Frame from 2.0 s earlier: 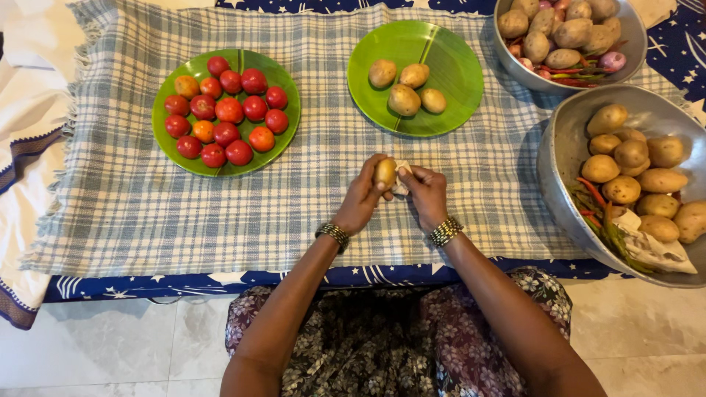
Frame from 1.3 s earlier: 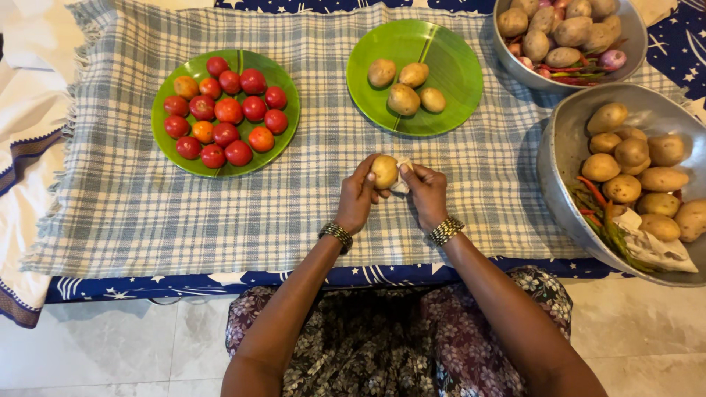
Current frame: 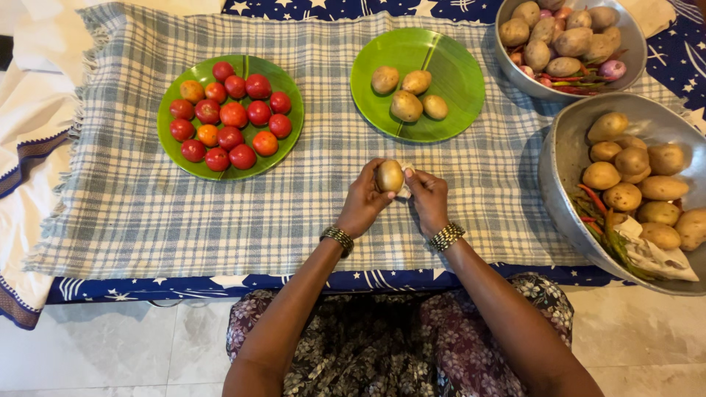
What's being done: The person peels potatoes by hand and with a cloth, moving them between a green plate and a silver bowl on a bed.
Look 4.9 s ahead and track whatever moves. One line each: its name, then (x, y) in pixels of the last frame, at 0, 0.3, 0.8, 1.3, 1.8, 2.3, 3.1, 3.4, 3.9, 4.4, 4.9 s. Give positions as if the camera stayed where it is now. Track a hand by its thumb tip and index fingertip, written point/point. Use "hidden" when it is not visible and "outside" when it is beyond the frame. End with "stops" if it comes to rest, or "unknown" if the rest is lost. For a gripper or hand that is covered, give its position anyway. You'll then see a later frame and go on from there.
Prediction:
small yellow-brown potato: (389, 175) (379, 169) (395, 177) (390, 171) (385, 170) (382, 165) (383, 167) (385, 173) (385, 169) stops
left hand: (396, 193)/(385, 158) (388, 182)/(377, 152) (395, 195)/(393, 157) (388, 187)/(386, 153) (389, 182)/(382, 153) (381, 177)/(374, 149) (386, 179)/(379, 155) (390, 182)/(383, 160) (389, 182)/(381, 156) stops
right hand: (407, 171)/(398, 175) (393, 180)/(392, 184) (410, 169)/(402, 171) (407, 173)/(400, 174) (403, 173)/(397, 173) (395, 179)/(392, 181) (399, 176)/(395, 180) (402, 175)/(398, 171) (401, 175)/(395, 175) (391, 184)/(391, 185) (397, 179)/(394, 180)

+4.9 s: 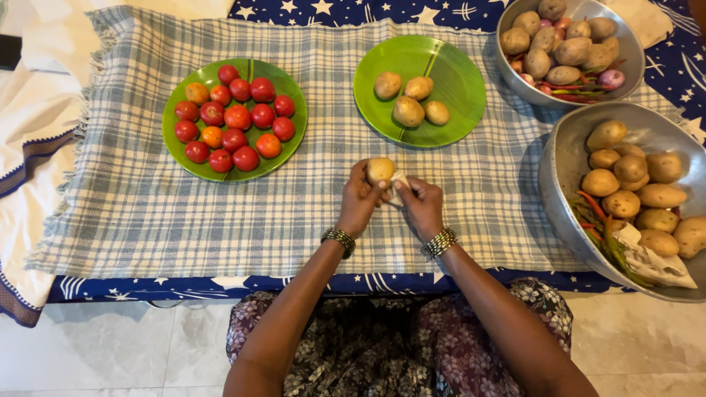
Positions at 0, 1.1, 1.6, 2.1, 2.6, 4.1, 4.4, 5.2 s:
left hand: (386, 182)/(376, 161) (379, 182)/(374, 152) (375, 185)/(374, 154) (370, 188)/(375, 157) (372, 188)/(376, 158) (394, 191)/(379, 168) (388, 182)/(372, 165) (382, 180)/(371, 153)
right hand: (397, 183)/(394, 184) (389, 189)/(389, 185) (385, 192)/(386, 186) (383, 193)/(385, 191) (383, 193)/(386, 190) (400, 180)/(396, 170) (390, 186)/(393, 171) (391, 186)/(386, 179)

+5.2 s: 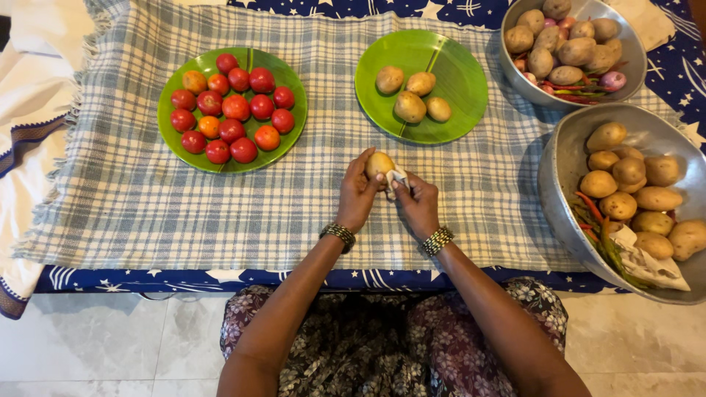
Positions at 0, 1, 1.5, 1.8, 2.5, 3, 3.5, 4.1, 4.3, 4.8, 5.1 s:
small yellow-brown potato: (379, 167) (396, 189) (403, 212) (403, 207) (400, 213) (399, 205) (399, 206) (402, 209) (400, 213) (399, 211) (408, 213)
small white cloth: (395, 182) (403, 205) (439, 209) (416, 229) (407, 211) (400, 226) (394, 225) (397, 219) (404, 211) (405, 212) (428, 194)
left hand: (383, 175)/(373, 147) (395, 207)/(396, 185) (412, 229)/(406, 200) (406, 224)/(398, 194) (409, 228)/(400, 199) (403, 223)/(399, 194) (400, 230)/(401, 194) (405, 227)/(401, 201) (406, 226)/(403, 203) (408, 225)/(400, 201) (418, 228)/(402, 206)
right hand: (392, 181)/(387, 175) (414, 211)/(399, 195) (448, 213)/(434, 207) (425, 227)/(413, 222) (417, 215)/(407, 206) (408, 224)/(398, 217) (405, 225)/(396, 214) (406, 225)/(402, 212) (409, 215)/(409, 203) (413, 222)/(410, 207) (428, 196)/(428, 185)

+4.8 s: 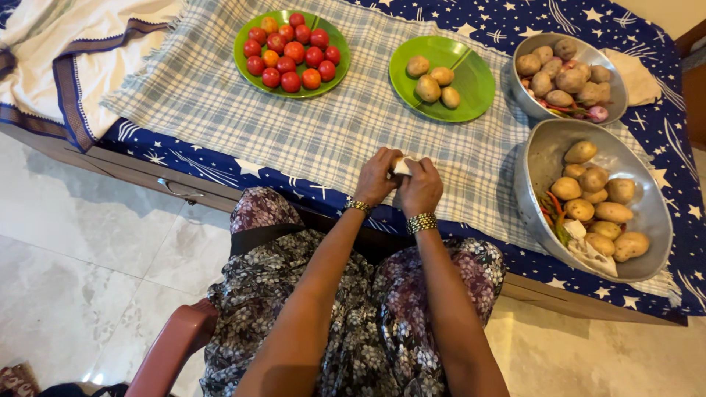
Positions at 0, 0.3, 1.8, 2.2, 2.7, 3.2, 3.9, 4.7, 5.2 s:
small white cloth: (403, 167) (426, 164) (392, 171) (423, 166) (412, 165) (406, 182) (411, 170) (401, 167) (400, 167)
left hand: (403, 179)/(401, 155) (410, 181)/(401, 160) (397, 177)/(401, 154) (408, 181)/(402, 157) (403, 179)/(401, 156) (401, 161)/(398, 155) (397, 160)/(398, 149) (397, 162)/(399, 149) (401, 179)/(400, 149)
right hand: (407, 177)/(407, 163) (425, 166)/(428, 156) (398, 175)/(393, 168) (426, 170)/(423, 159) (419, 170)/(413, 159) (414, 183)/(409, 175) (415, 172)/(412, 162) (409, 172)/(403, 160) (408, 175)/(404, 164)

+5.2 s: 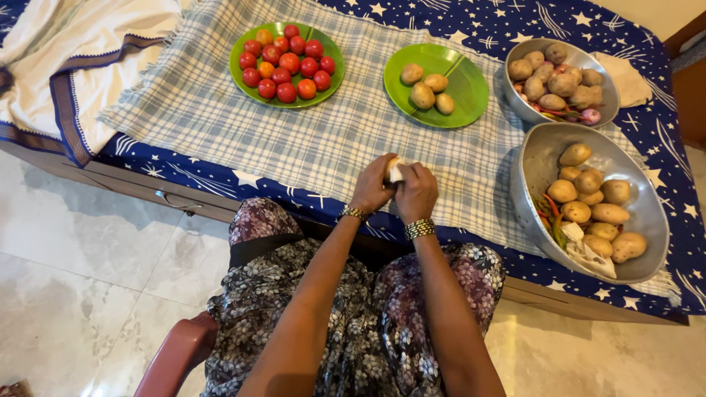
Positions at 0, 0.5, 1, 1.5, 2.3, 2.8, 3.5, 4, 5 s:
small yellow-brown potato: (393, 167) (396, 170) (399, 177) (399, 178) (397, 178) (396, 182) (443, 56) (437, 71) (437, 71)
small white cloth: (396, 172) (418, 174) (417, 181) (414, 180) (405, 177) (430, 185) (431, 180) (434, 181) (416, 198)
left hand: (398, 184)/(396, 154) (403, 188)/(398, 156) (406, 194)/(405, 159) (407, 194)/(401, 165) (404, 194)/(398, 166) (404, 197)/(395, 167) (449, 63)/(436, 52) (436, 73)/(433, 50) (414, 220)/(414, 203)
right hand: (404, 179)/(401, 169) (419, 175)/(419, 169) (422, 186)/(417, 173) (418, 187)/(414, 176) (408, 185)/(406, 171) (436, 188)/(429, 180) (439, 182)/(430, 176) (444, 183)/(433, 177) (421, 200)/(422, 192)

